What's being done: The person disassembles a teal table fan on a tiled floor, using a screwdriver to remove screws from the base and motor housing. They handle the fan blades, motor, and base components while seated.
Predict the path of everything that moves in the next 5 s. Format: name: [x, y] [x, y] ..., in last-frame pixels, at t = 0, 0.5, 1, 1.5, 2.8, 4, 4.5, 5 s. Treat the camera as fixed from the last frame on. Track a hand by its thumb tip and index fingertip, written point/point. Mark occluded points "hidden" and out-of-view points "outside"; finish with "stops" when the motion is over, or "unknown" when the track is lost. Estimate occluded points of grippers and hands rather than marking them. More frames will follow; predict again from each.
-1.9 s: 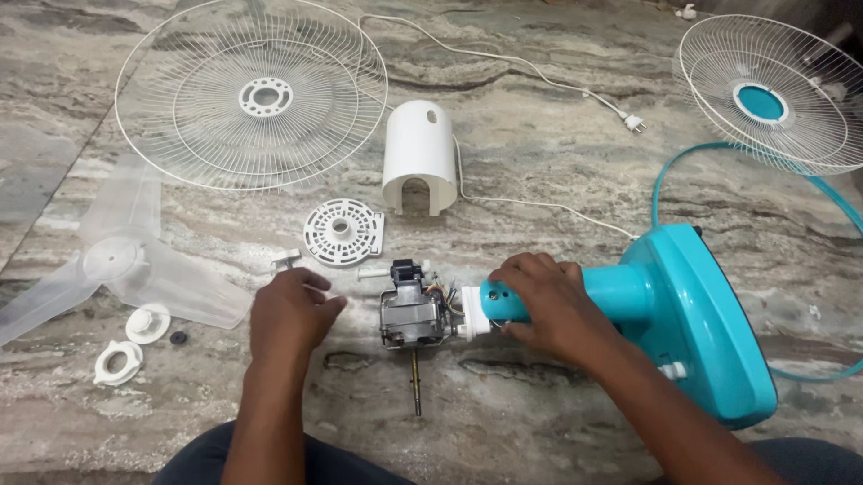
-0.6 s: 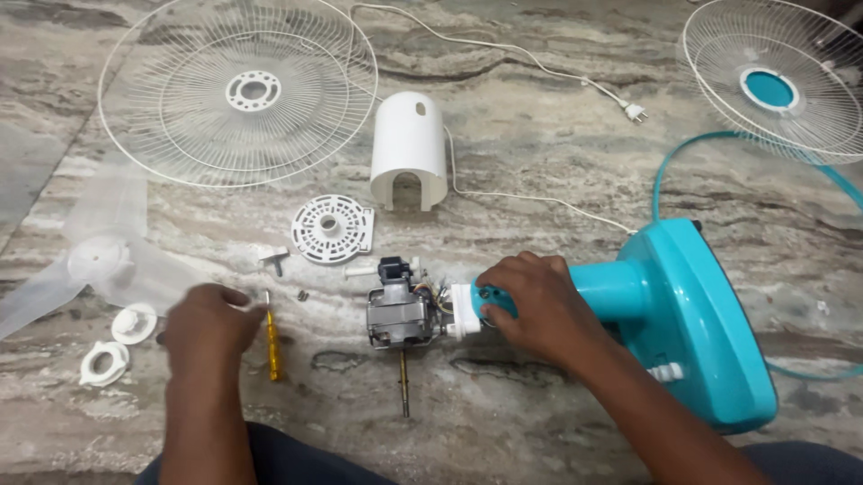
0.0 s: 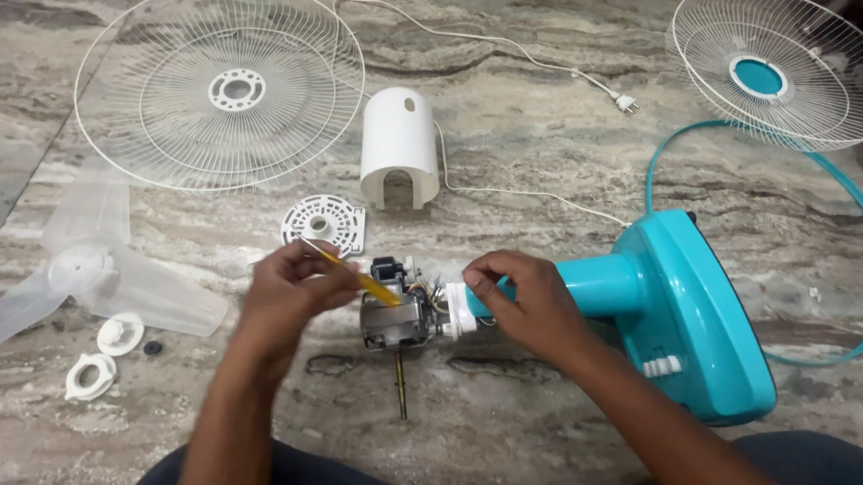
yellow screwdriver: [356, 276] [464, 246] [491, 250] [465, 258] [462, 256] [465, 253] [490, 226] [533, 197]
left hand: [350, 265]/[340, 256] [423, 301]/[374, 233] [410, 345]/[388, 248] [407, 360]/[391, 258] [347, 287]/[350, 256] [350, 294]/[347, 273] [399, 275]/[387, 245] [455, 361]/[464, 270]
right hand: [470, 279]/[473, 275] [497, 254]/[491, 249] [509, 235]/[504, 240] [483, 253]/[476, 248] [486, 246]/[481, 242] [486, 246]/[481, 241] [496, 222]/[494, 220] [514, 200]/[524, 222]

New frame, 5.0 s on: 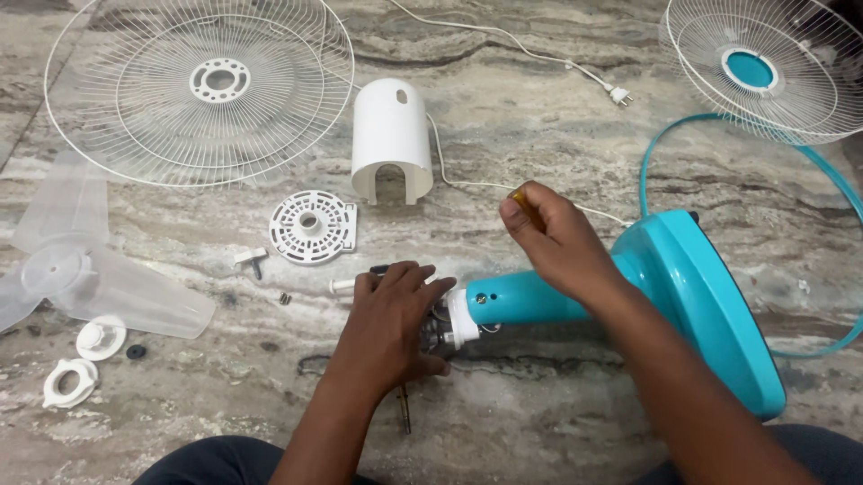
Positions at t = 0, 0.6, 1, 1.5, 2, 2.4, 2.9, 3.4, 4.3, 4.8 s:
yellow screwdriver: [522, 202] [740, 195] [707, 241] [692, 232] [715, 244] [747, 323] [727, 376] [714, 368] [717, 340] [705, 335]
teal fan body with motor: [607, 290] [613, 298] [611, 297] [596, 286] [598, 280] [612, 286] [615, 291] [604, 291] [597, 279] [591, 276]
round white slotted plate: [311, 226] [311, 226] [311, 226] [311, 226] [311, 226] [311, 226] [311, 226] [311, 226] [307, 193] [233, 180]
wire grille with white hub: [218, 79] [218, 79] [218, 79] [218, 79] [218, 79] [218, 79] [218, 79] [218, 79] [218, 79] [208, 51]
small white knob with bolt: [251, 259] [251, 259] [251, 259] [251, 259] [251, 259] [251, 259] [251, 259] [251, 259] [232, 238] [161, 241]
left hand: [441, 374]/[450, 278] [420, 378]/[418, 245] [417, 381]/[415, 253] [411, 336]/[394, 270] [409, 326]/[375, 281] [397, 349]/[366, 302] [388, 320]/[366, 297] [378, 310]/[363, 296] [316, 231]/[297, 182] [249, 221]/[224, 175]
right hand: [502, 205]/[512, 227] [679, 210]/[702, 201] [649, 275]/[707, 234] [641, 257]/[694, 224] [696, 240]/[679, 236] [747, 375]/[700, 270] [765, 397]/[678, 347] [751, 397]/[668, 333] [709, 360]/[646, 307] [695, 363]/[646, 314]

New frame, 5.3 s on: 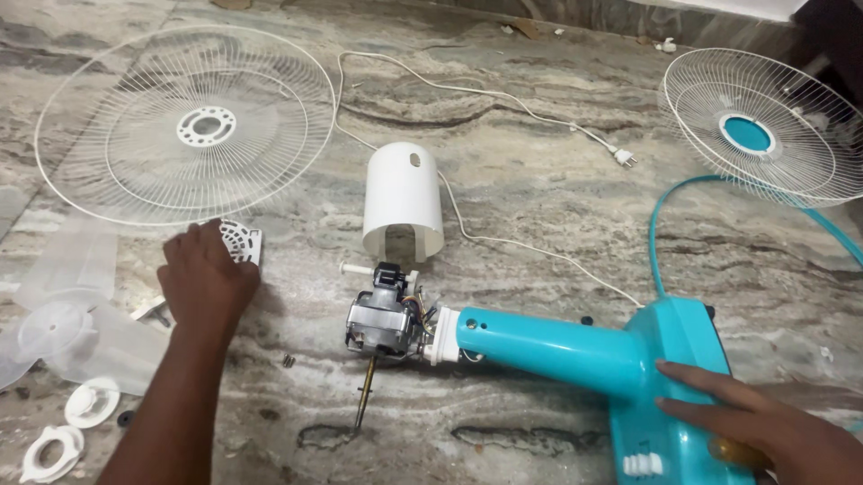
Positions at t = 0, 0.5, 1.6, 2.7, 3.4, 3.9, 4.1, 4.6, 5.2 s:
yellow screwdriver: [735, 451] hidden hidden [709, 440] [697, 470] outside [709, 472] [660, 352] [606, 333]
teal fan body with motor: [604, 360] [606, 361] [605, 364] [620, 360] [624, 403] outside [536, 454] [500, 361] [471, 330]
round white slotted plate: [227, 248] [199, 262] stops
white motor cover: [403, 201] [403, 201] [293, 158] [288, 180] stops
wire grille with white hub: [205, 127] [205, 127] [191, 81] [146, 92] stops
left hand: [234, 264]/[211, 220] [315, 217]/[277, 183] [255, 185]/[271, 131] [334, 251]/[322, 191] [386, 348]/[358, 318] outside/[442, 457] [453, 484]/[465, 464] [458, 483]/[421, 384] [420, 414]/[401, 355]
right hand: [711, 471]/[656, 407] [706, 455]/[663, 413] [708, 459]/[662, 417] outside/[654, 405] outside/[655, 434] outside/[644, 465] outside/[641, 440] [561, 372]/[596, 323] [528, 346]/[572, 294]

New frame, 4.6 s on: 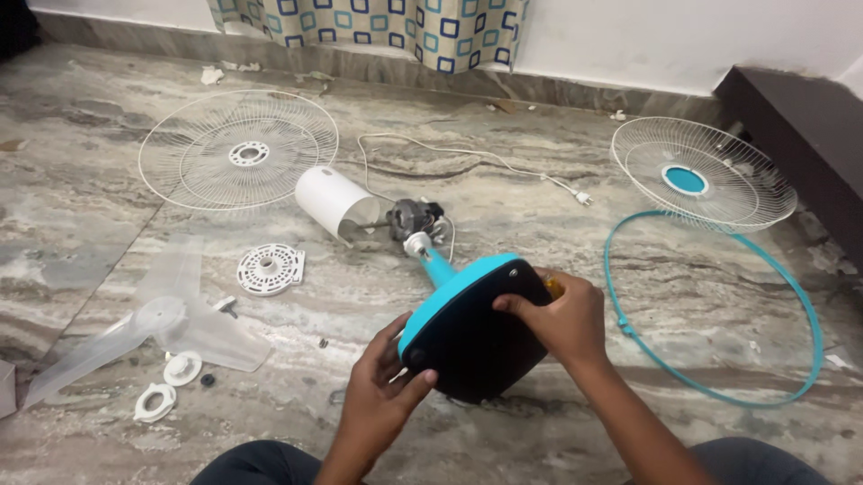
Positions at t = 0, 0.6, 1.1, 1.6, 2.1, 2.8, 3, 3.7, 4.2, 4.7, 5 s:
yellow screwdriver: [553, 287] [528, 285] [535, 279] [484, 353] [464, 325] [464, 347] [465, 347] [475, 340] [476, 339] [563, 300] [584, 288]
teal fan body with motor: [458, 299] [443, 286] [444, 286] [451, 279] [453, 277] [465, 278] [466, 278] [463, 277] [461, 270] stops
black rubber foot: [417, 357] [417, 357] [417, 357] [417, 357] [417, 357] [418, 335] [418, 336] [414, 339] [414, 342] hidden hidden
left hand: [432, 376]/[411, 320] [411, 342]/[399, 305] [411, 343]/[396, 302] [411, 341]/[405, 302] [414, 340]/[411, 301] [430, 352]/[426, 305] [430, 348]/[426, 304] [430, 348]/[424, 304] [425, 339]/[419, 299] [433, 338]/[424, 311] [430, 336]/[420, 309]
right hand: [493, 299]/[519, 276] [478, 293]/[509, 264] [530, 286]/[523, 283] [501, 365]/[502, 350] [448, 344]/[452, 326] [432, 337]/[441, 334] [432, 339]/[440, 331] [436, 349]/[440, 339] [437, 348]/[444, 338] [532, 299]/[535, 296] [558, 298]/[564, 294]

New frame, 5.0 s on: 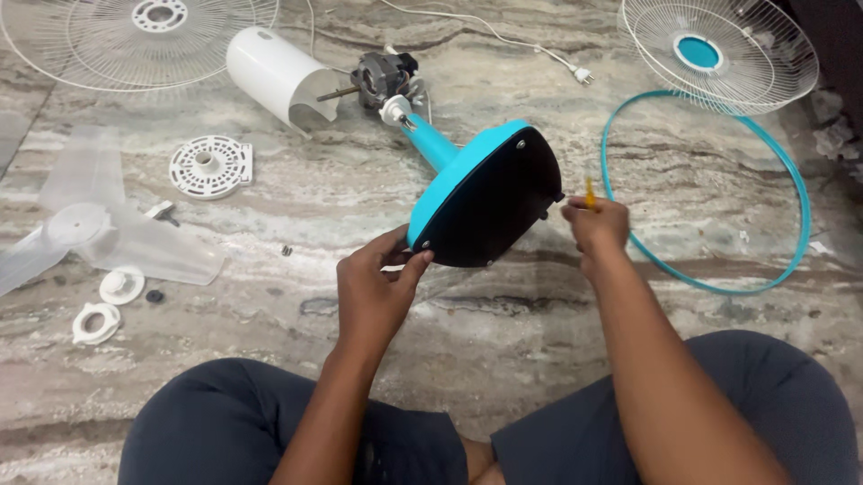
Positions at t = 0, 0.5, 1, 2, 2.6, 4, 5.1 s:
yellow screwdriver: [591, 197] [558, 210] [552, 228] [347, 264] [299, 214] [336, 234] [602, 202]
left hand: [428, 253]/[415, 222] [431, 252]/[417, 220] [431, 256]/[416, 222] [403, 270]/[418, 234] [404, 255]/[419, 231] [410, 255]/[421, 225] [421, 272]/[403, 235]
right hand: [561, 208]/[567, 203] [540, 214]/[553, 212] [543, 249]/[549, 254] [335, 275]/[345, 267] [305, 217]/[304, 207] [325, 240]/[332, 227] [568, 207]/[578, 207]

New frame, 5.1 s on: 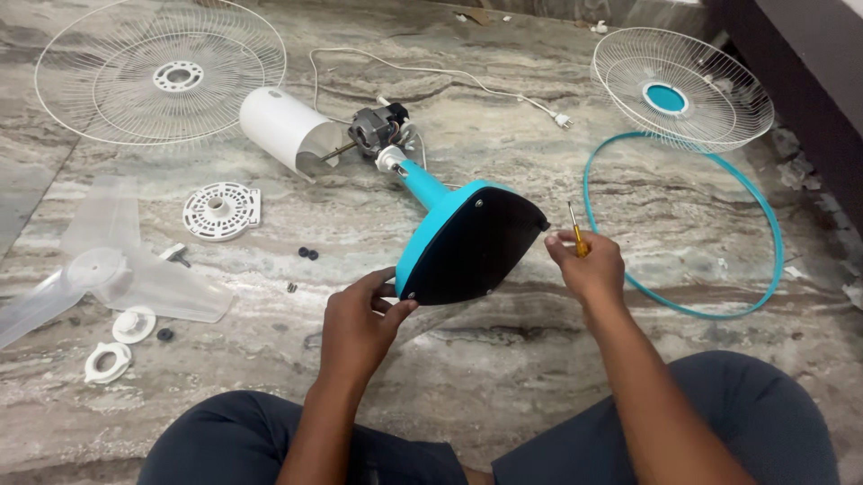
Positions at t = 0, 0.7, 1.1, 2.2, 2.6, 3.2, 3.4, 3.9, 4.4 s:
yellow screwdriver: [577, 234] [577, 222] [575, 220] [423, 287] [321, 228] [327, 216] [328, 220] [330, 218] [329, 203]
teal fan body with motor: [450, 217] [454, 215] [453, 213] [450, 215] [471, 221] [472, 217] [475, 216] [475, 217] [467, 217]
black rubber foot: [545, 225] [545, 221] [544, 222] [356, 284] [335, 258] [320, 237] stops
left hand: [413, 305]/[397, 271] [422, 298]/[403, 269] [421, 300]/[401, 270] [399, 291]/[391, 291] [428, 327]/[419, 314] [431, 312]/[425, 317] [431, 314]/[425, 319] [432, 318]/[424, 324] [433, 311]/[422, 301]
right hand: [547, 240]/[557, 239] [544, 224]/[552, 225] [543, 224]/[550, 223] [357, 298]/[365, 281] [308, 262]/[313, 248] [321, 243]/[330, 233] [324, 246]/[331, 235] [326, 244]/[330, 237] [312, 223]/[320, 219]

